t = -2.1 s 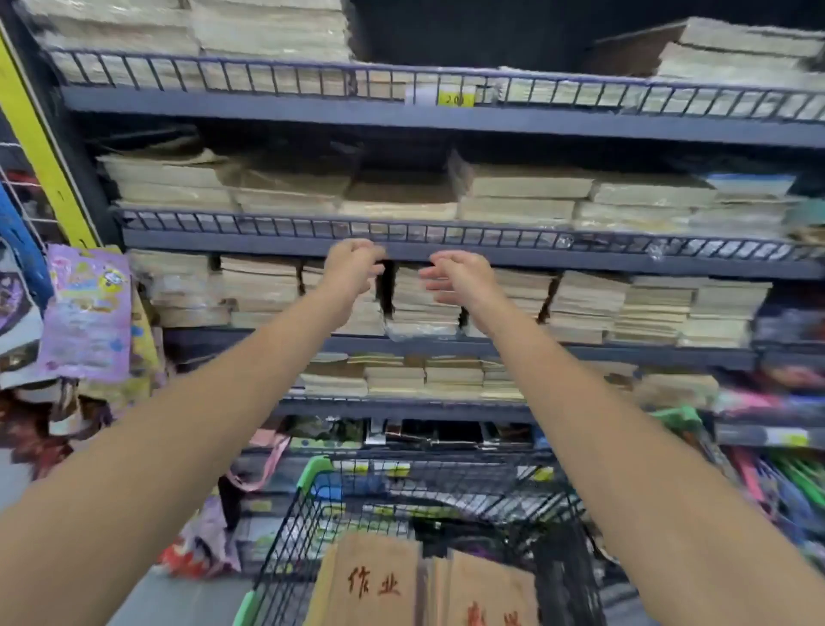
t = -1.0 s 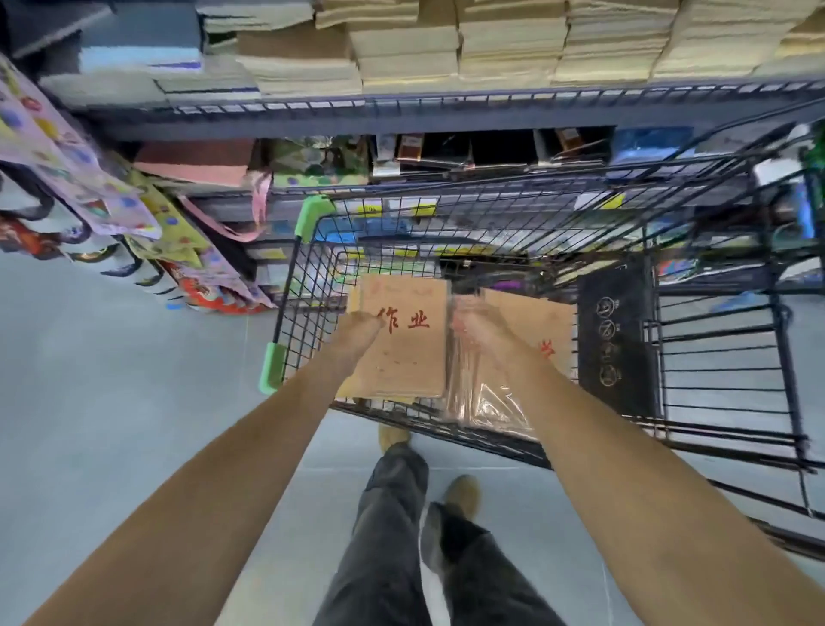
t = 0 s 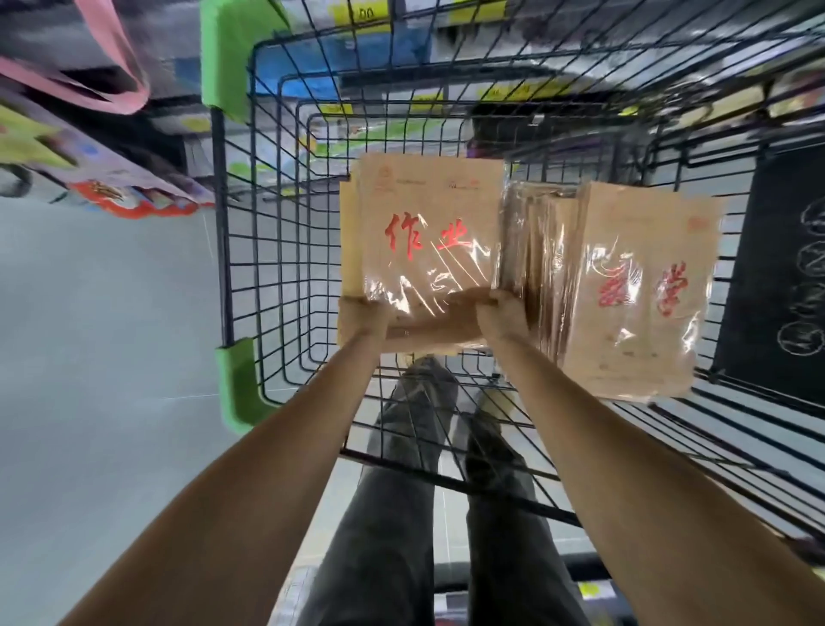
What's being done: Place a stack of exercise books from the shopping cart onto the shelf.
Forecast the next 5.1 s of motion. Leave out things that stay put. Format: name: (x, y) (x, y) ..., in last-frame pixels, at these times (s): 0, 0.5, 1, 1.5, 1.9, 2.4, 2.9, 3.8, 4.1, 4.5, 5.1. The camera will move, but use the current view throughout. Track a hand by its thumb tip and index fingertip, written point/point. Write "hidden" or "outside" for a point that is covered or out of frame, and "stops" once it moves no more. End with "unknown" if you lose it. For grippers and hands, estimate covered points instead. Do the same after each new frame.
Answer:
plastic-wrapped stack of brown exercise books: (429, 250) (436, 253) (496, 329) hidden hidden hidden hidden hidden hidden hidden hidden
left hand: (378, 297)/(377, 308) (372, 304)/(374, 296) (408, 353)/(398, 336) unknown
right hand: (485, 313)/(478, 292) (480, 308)/(473, 307) (589, 332)/(581, 325) unknown

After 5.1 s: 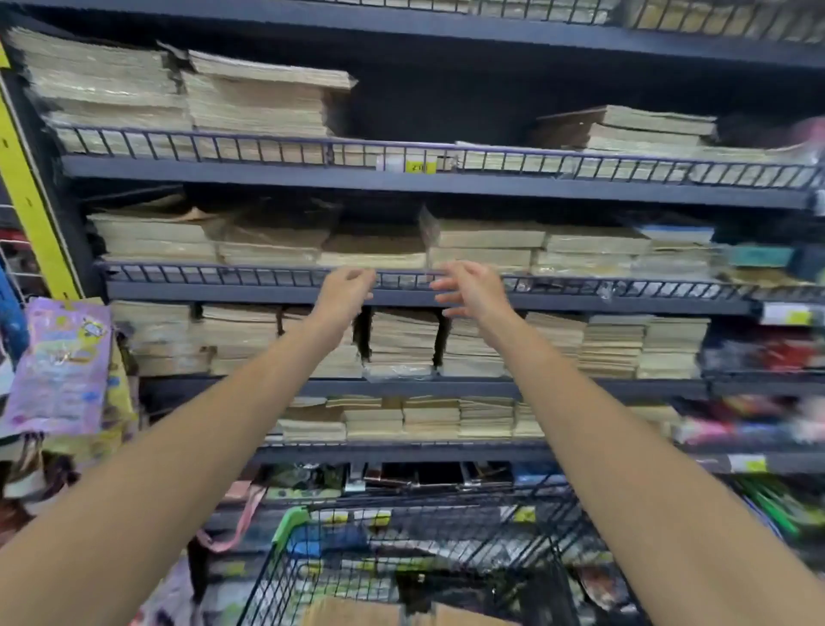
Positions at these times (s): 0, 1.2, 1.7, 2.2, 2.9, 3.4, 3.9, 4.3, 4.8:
plastic-wrapped stack of brown exercise books: (355, 614) outside outside outside outside outside (406, 574) (447, 484) (603, 210)
left hand: (374, 277)/(379, 283) outside outside outside outside outside (348, 540)/(351, 543) (354, 381)/(360, 389) (391, 178)/(408, 204)
right hand: (450, 273)/(438, 281) outside outside outside outside outside (453, 529)/(452, 528) (505, 389)/(494, 395) (625, 167)/(587, 192)

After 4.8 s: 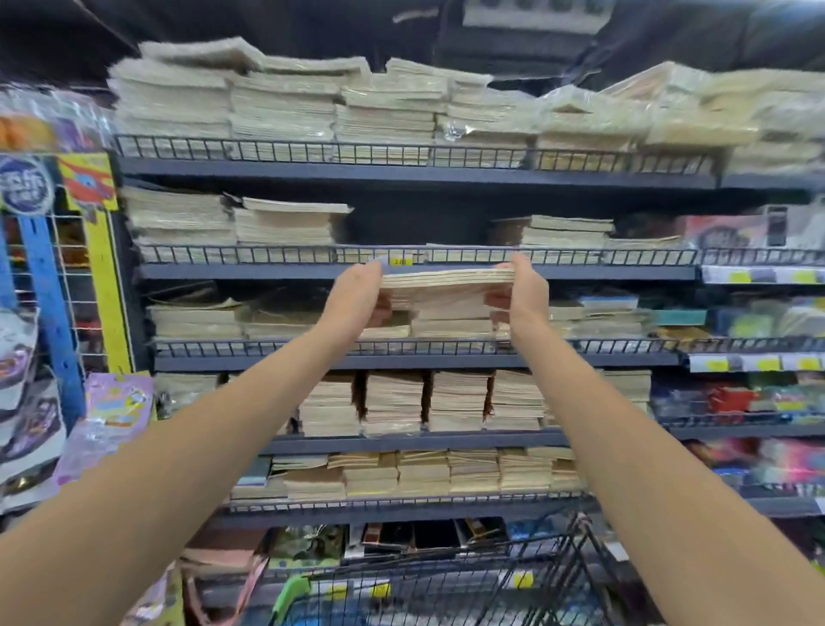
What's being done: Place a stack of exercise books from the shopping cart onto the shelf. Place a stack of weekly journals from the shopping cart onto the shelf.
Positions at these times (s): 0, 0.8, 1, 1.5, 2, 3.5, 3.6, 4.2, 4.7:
plastic-wrapped stack of brown exercise books: (445, 289) (383, 186) (374, 175) (376, 194) (311, 185) (281, 198) (279, 197) (294, 201) hidden
left hand: (373, 273)/(384, 287) (330, 161)/(342, 172) (321, 159)/(331, 175) (330, 174)/(338, 192) (269, 160)/(279, 172) (258, 201)/(242, 195) (272, 208)/(250, 202) (350, 324)/(336, 317) (384, 512)/(377, 506)
right hand: (511, 262)/(492, 277) (453, 177)/(439, 176) (448, 161)/(431, 162) (462, 179)/(438, 180) (380, 176)/(363, 180) (329, 205)/(343, 201) (330, 211)/(344, 205) (389, 323)/(388, 330) (430, 511)/(425, 514)

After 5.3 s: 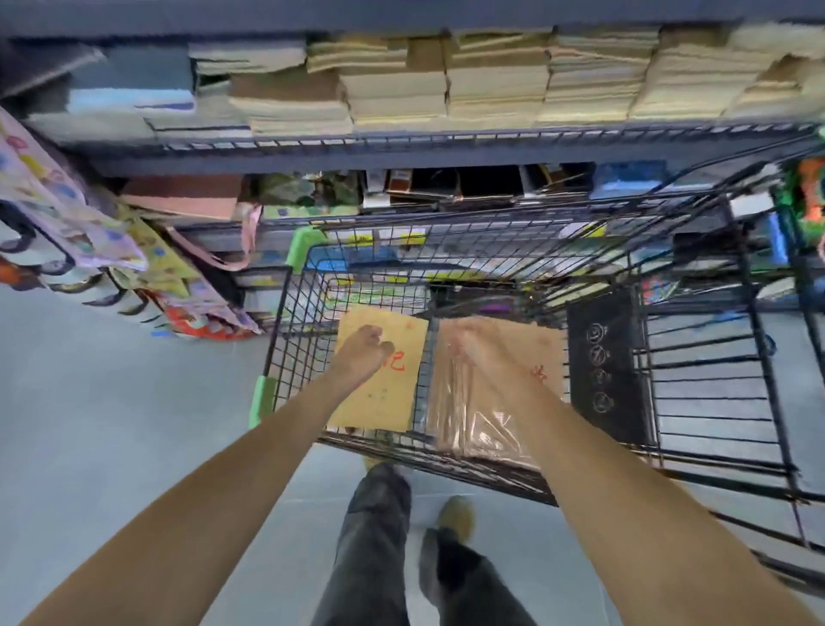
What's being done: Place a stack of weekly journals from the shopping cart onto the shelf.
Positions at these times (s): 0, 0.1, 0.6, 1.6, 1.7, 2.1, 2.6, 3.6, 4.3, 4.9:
yellow weekly journal with red characters: (380, 368) (380, 368) (377, 357) (375, 358) (375, 358) (382, 354) (397, 348) (551, 110) outside outside
left hand: (391, 345)/(380, 332) (379, 350)/(366, 338) (354, 383)/(339, 372) (330, 375)/(332, 375) (331, 377)/(332, 378) (342, 368)/(348, 369) (344, 355)/(352, 359) (414, 189)/(424, 185) unknown
right hand: (455, 339)/(447, 340) (438, 343)/(431, 345) (401, 387)/(414, 386) (409, 393)/(403, 393) (409, 394)/(402, 395) (405, 389)/(416, 387) (424, 383)/(439, 375) (666, 151)/(658, 125) unknown

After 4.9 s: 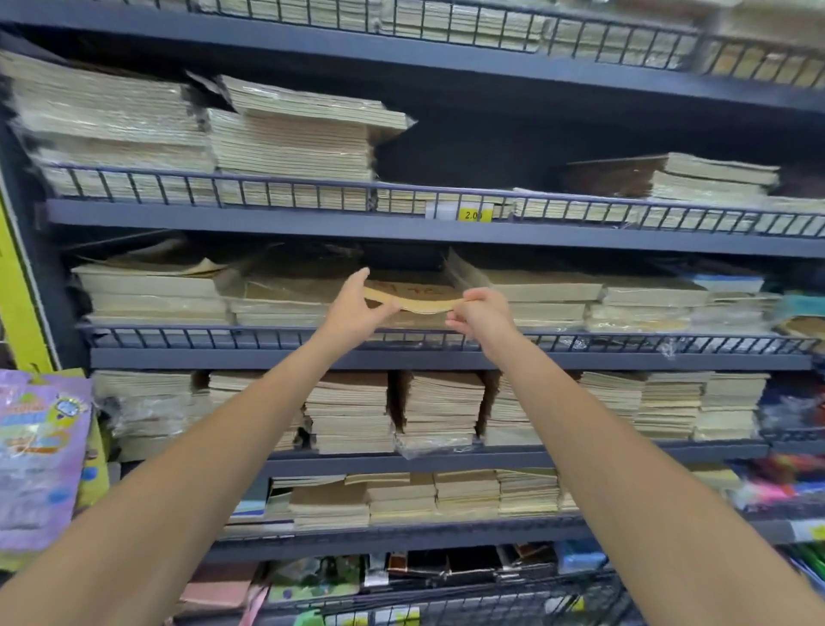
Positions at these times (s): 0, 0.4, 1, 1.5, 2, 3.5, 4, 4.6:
plastic-wrapped stack of brown exercise books: (316, 116) (316, 116) (316, 116) (316, 116) (324, 116) (289, 118) (297, 121) (289, 121)
plastic-wrapped stack of brown exercise books: (316, 99) (316, 99) (316, 99) (316, 99) (323, 102) (286, 101) (293, 101) (285, 101)
left hand: (395, 298)/(368, 264) (382, 303)/(372, 300) (366, 306)/(372, 304) (391, 240)/(396, 232) (295, 104)/(240, 56) (243, 93)/(205, 66) (247, 98)/(208, 72) (237, 95)/(195, 71)
right hand: (457, 310)/(462, 294) (450, 309)/(462, 300) (456, 315)/(463, 302) (456, 237)/(447, 243) (391, 121)/(423, 109) (326, 107)/(347, 97) (339, 107)/(355, 93) (341, 112)/(358, 90)

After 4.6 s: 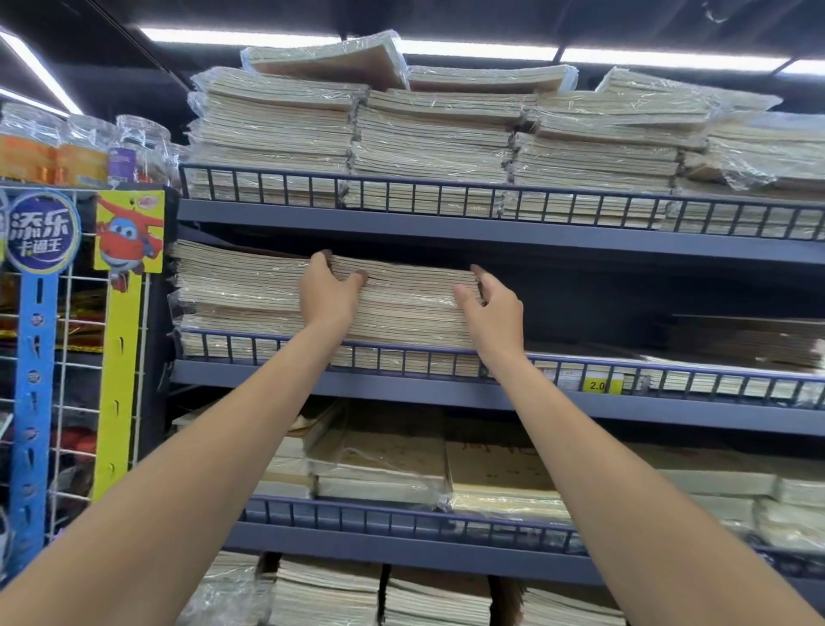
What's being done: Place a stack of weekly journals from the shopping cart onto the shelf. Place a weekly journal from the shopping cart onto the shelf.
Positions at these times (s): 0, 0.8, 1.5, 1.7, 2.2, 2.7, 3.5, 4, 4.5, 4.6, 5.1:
left hand: (362, 268)/(327, 249) (351, 317)/(332, 277) (517, 517)/(490, 478) outside outside outside outside outside outside outside outside
right hand: (459, 283)/(473, 261) (478, 331)/(478, 300) (598, 527)/(578, 500) outside outside outside outside outside outside outside outside

